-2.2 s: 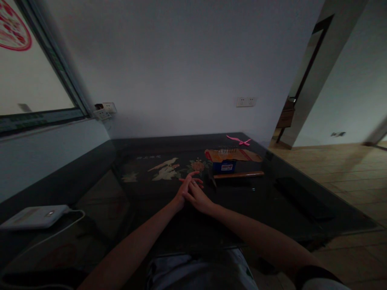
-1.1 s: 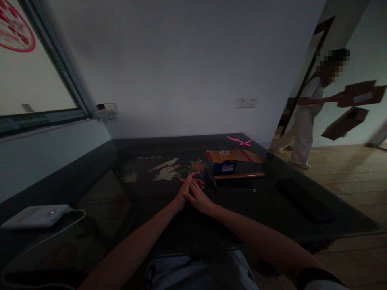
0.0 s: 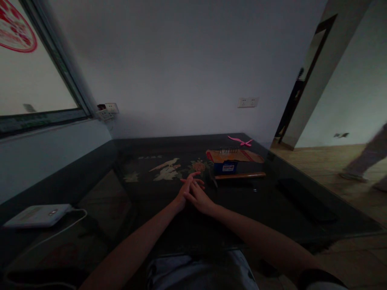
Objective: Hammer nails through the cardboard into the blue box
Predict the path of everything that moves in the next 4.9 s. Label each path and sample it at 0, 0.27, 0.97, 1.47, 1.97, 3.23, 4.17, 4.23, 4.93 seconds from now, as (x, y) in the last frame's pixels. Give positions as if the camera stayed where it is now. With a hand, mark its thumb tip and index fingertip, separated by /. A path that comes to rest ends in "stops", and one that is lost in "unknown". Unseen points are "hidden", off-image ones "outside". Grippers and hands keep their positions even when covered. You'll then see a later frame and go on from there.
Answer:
wooden-handled hammer: (234, 176) (234, 176) (234, 176) (234, 176) (234, 176) (232, 181) (230, 183) (229, 184) (259, 195)
brown cardboard with red stripes: (234, 156) (234, 156) (234, 156) (234, 156) (234, 156) (234, 155) (190, 160) (189, 161) (205, 177)
small blue box: (227, 168) (227, 168) (227, 168) (227, 168) (227, 168) (229, 167) (188, 172) (187, 173) (199, 192)
bunch of metal nails: (229, 152) (229, 152) (229, 152) (229, 152) (229, 152) (231, 150) (187, 155) (186, 156) (199, 168)
left hand: (193, 177)/(198, 171) (193, 176)/(198, 172) (193, 176)/(198, 171) (193, 176)/(198, 172) (191, 174)/(192, 168) (224, 169)/(221, 160) (183, 173)/(179, 164) (181, 175)/(177, 165) (182, 195)/(182, 180)
right hand: (183, 193)/(181, 180) (183, 193)/(180, 180) (183, 193)/(180, 180) (183, 193)/(181, 180) (189, 192)/(185, 178) (241, 188)/(238, 184) (238, 192)/(236, 188) (239, 192)/(236, 188) (248, 176)/(244, 175)

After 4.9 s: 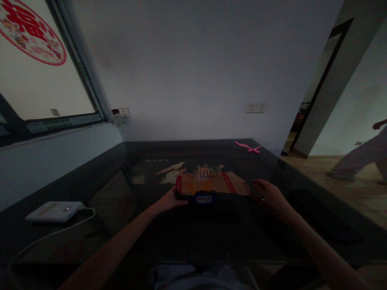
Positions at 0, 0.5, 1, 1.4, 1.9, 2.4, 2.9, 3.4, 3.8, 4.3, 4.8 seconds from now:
left hand: (186, 201)/(187, 185) (196, 178)/(196, 174) (194, 176)/(194, 178) (194, 175)/(195, 176) (198, 176)/(199, 177) (197, 174)/(197, 175) (202, 174)/(202, 176) (201, 172)/(199, 176) (200, 172)/(199, 175) (199, 169)/(199, 171) (204, 174)/(203, 174)
right hand: (256, 185)/(252, 184) (215, 176)/(212, 174) (215, 172)/(213, 175) (213, 174)/(210, 174) (212, 174)/(209, 174) (213, 171)/(211, 173) (210, 173)/(207, 173) (211, 169)/(209, 171) (208, 172)/(206, 172) stops

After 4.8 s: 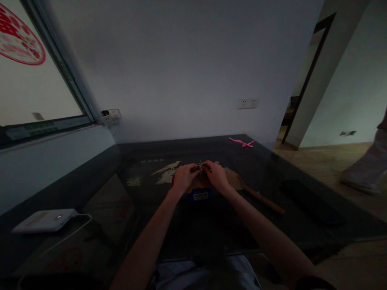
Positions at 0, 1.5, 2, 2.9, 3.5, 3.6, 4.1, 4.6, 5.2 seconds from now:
bunch of metal nails: (200, 168) (198, 166) (198, 167) (165, 182) (147, 190) (147, 190) (147, 190) (151, 187) (144, 194)
left hand: (199, 171)/(199, 171) (195, 164)/(194, 166) (194, 164)/(195, 165) (146, 191)/(147, 190) (143, 192)/(147, 188) (144, 192)/(148, 188) (143, 191)/(146, 189) (145, 191)/(148, 186) (143, 192)/(145, 189)
right hand: (203, 167)/(202, 168) (203, 168)/(203, 170) (200, 163)/(199, 165) (158, 211)/(155, 213) (152, 190)/(149, 190) (150, 189)/(148, 189) (150, 190)/(149, 190) (154, 187)/(153, 186) (145, 202)/(142, 201)

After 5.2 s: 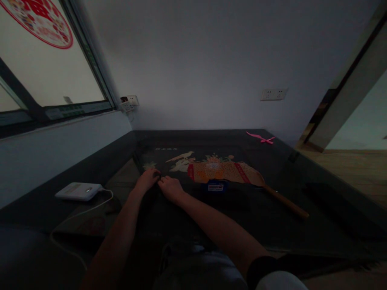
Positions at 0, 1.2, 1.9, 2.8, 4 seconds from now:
bunch of metal nails: (160, 179) (164, 175) (160, 178) (165, 176) (171, 174)
left hand: (158, 177)/(160, 174) (160, 177)/(162, 176) (157, 178)/(161, 177) (162, 178)/(162, 176) (167, 175)/(170, 172)
right hand: (161, 186)/(159, 185) (168, 174)/(166, 174) (162, 181)/(160, 182) (173, 176)/(169, 172) (175, 175)/(172, 173)

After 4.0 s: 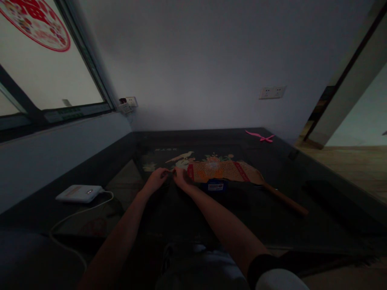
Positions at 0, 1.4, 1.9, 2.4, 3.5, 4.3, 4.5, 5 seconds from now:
bunch of metal nails: (171, 174) (170, 178) (172, 175) (172, 174) (169, 177) (169, 176) (166, 178) (168, 182)
left hand: (167, 176)/(170, 173) (166, 178)/(170, 175) (169, 179)/(171, 175) (169, 178)/(171, 175) (166, 177)/(170, 174) (165, 177)/(170, 174) (164, 176)/(169, 173) (176, 162)/(177, 157)

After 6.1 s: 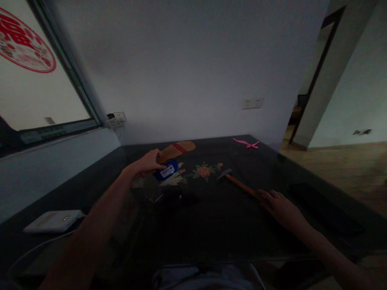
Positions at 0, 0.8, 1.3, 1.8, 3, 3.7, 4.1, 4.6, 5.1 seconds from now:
wooden-handled hammer: (247, 189) (200, 188) (175, 177) (173, 177) (175, 181) stops
brown cardboard with red stripes: (166, 154) (147, 166) (148, 166) (149, 165) (147, 167) stops
small blue box: (166, 170) (147, 181) stops
left hand: (165, 168)/(161, 157) (147, 177)/(144, 169) unknown
right hand: (263, 201)/(258, 192) (210, 201)/(208, 194) (175, 189)/(178, 185) (174, 190)/(177, 182) (207, 199)/(201, 197) stops

